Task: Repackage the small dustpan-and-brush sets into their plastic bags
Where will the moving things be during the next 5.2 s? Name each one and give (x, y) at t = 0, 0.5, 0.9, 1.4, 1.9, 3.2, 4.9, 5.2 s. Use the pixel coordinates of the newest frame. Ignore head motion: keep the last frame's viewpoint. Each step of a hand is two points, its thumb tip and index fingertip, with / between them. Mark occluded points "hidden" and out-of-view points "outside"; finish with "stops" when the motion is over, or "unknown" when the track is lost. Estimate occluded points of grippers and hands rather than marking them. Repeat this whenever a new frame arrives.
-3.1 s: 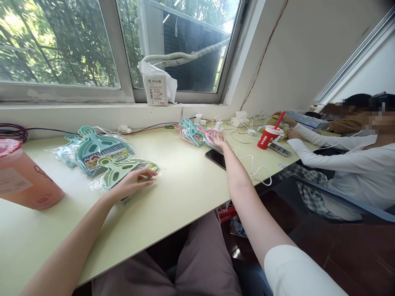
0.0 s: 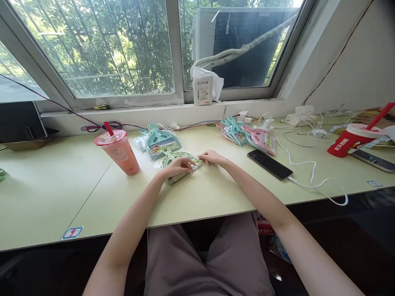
green dustpan: (177, 163) (189, 166) (192, 145) (186, 144) (185, 142) (196, 154) (210, 137) (207, 139)
green hand brush: (175, 160) (188, 162) (191, 141) (185, 141) (184, 139) (194, 153) (208, 136) (205, 137)
colorful paper label card: (187, 167) (196, 168) (204, 152) (199, 150) (198, 148) (216, 149) (227, 136) (224, 138)
clear plastic bag: (180, 164) (191, 166) (197, 145) (191, 145) (190, 140) (179, 142) (164, 139) (179, 162)
left hand: (193, 172)/(196, 166) (186, 156)/(187, 151) (177, 147)/(179, 144) (181, 151)/(180, 147) (180, 152)/(180, 146) (168, 141)/(172, 140) (151, 147)/(146, 141) (180, 156)/(181, 149)
right hand: (195, 158)/(201, 163) (204, 156)/(206, 158) (213, 141)/(217, 145) (206, 148)/(206, 147) (203, 145)/(203, 145) (209, 145)/(208, 144) (225, 138)/(227, 138) (223, 139)/(225, 139)

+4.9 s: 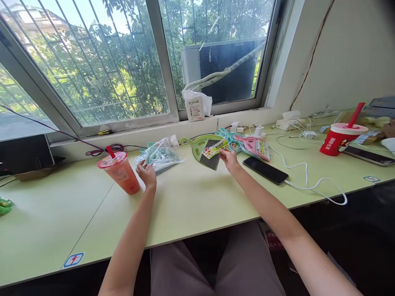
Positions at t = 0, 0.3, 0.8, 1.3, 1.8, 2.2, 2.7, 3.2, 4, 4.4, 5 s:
green dustpan: (205, 150) (203, 151) (202, 153) (190, 158) (181, 156) (182, 157) (186, 162) (195, 172) (196, 173) (194, 179) (191, 183)
green hand brush: (203, 149) (201, 151) (200, 152) (188, 158) (180, 156) (181, 157) (185, 161) (196, 170) (207, 170) (223, 160) (218, 174)
colorful paper label card: (215, 149) (212, 151) (212, 151) (202, 159) (214, 152) (212, 156) (208, 161) stops
clear plastic bag: (162, 156) (176, 176) (148, 176) (149, 180) stops
left hand: (151, 165)/(146, 159) (178, 171)/(179, 164) (166, 172)/(170, 164) (184, 167)/(181, 160) (175, 162)/(169, 157) (176, 162)/(169, 157) (180, 164)/(174, 159) (190, 169)/(189, 160) (184, 166)/(185, 159) (179, 168)/(183, 165) (177, 168)/(177, 169)
right hand: (219, 150)/(221, 149) (217, 150)/(219, 150) (216, 151)/(218, 150) (205, 157)/(206, 156) (215, 152)/(219, 157) (221, 151)/(212, 157) (214, 150)/(209, 151) (195, 164)/(197, 162) (200, 160)/(203, 164) (217, 149)/(220, 154) (213, 166)/(217, 167)

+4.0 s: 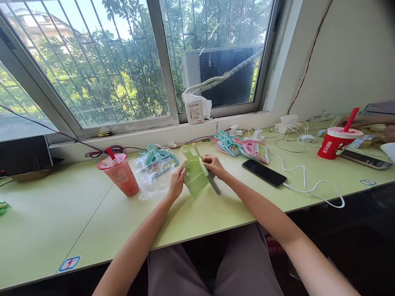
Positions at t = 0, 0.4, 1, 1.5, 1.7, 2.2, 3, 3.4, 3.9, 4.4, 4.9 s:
green dustpan: (195, 175) (193, 181) (191, 185) (189, 186) (187, 185) (187, 185) (187, 177) (193, 181) (203, 189) (206, 194) (204, 189)
green hand brush: (207, 173) (222, 163) (217, 177) (213, 180) (222, 178) (220, 177) (221, 178) (214, 170) (201, 184) (204, 189) (201, 186)
left hand: (183, 168)/(184, 162) (179, 171)/(183, 168) (176, 170)/(176, 171) (178, 176)/(175, 181) (175, 176)/(172, 180) (172, 169)/(170, 176) (173, 170)/(173, 172) (180, 173)/(178, 172) (195, 180)/(194, 173) (197, 181)/(198, 185) (193, 176)/(195, 177)
right hand: (199, 162)/(202, 167) (216, 152)/(219, 157) (212, 169)/(216, 169) (209, 171)/(213, 172) (216, 171)/(220, 170) (218, 160)/(220, 162) (216, 171)/(221, 167) (208, 163)/(212, 165) (197, 169)/(199, 166) (196, 175)/(201, 177) (203, 163)/(202, 167)

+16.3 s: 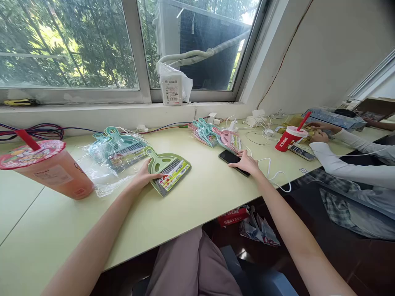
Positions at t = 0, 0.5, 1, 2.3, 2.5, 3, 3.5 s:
green dustpan: hidden hidden (168, 168) (167, 156) (170, 154) (173, 152) (171, 155)
green hand brush: hidden hidden (166, 165) (166, 152) (169, 150) (172, 148) (170, 152)
colorful paper label card: hidden hidden (174, 172) (176, 158) stops
clear plastic bag: (108, 176) (108, 176) (108, 176) (108, 176) (110, 175) (125, 163) (115, 168)
right hand: (229, 164)/(239, 152) (229, 163)/(239, 154) (207, 161)/(209, 156) (178, 155)/(177, 158) (180, 154)/(178, 157) (182, 150)/(179, 154) (180, 153)/(178, 157)

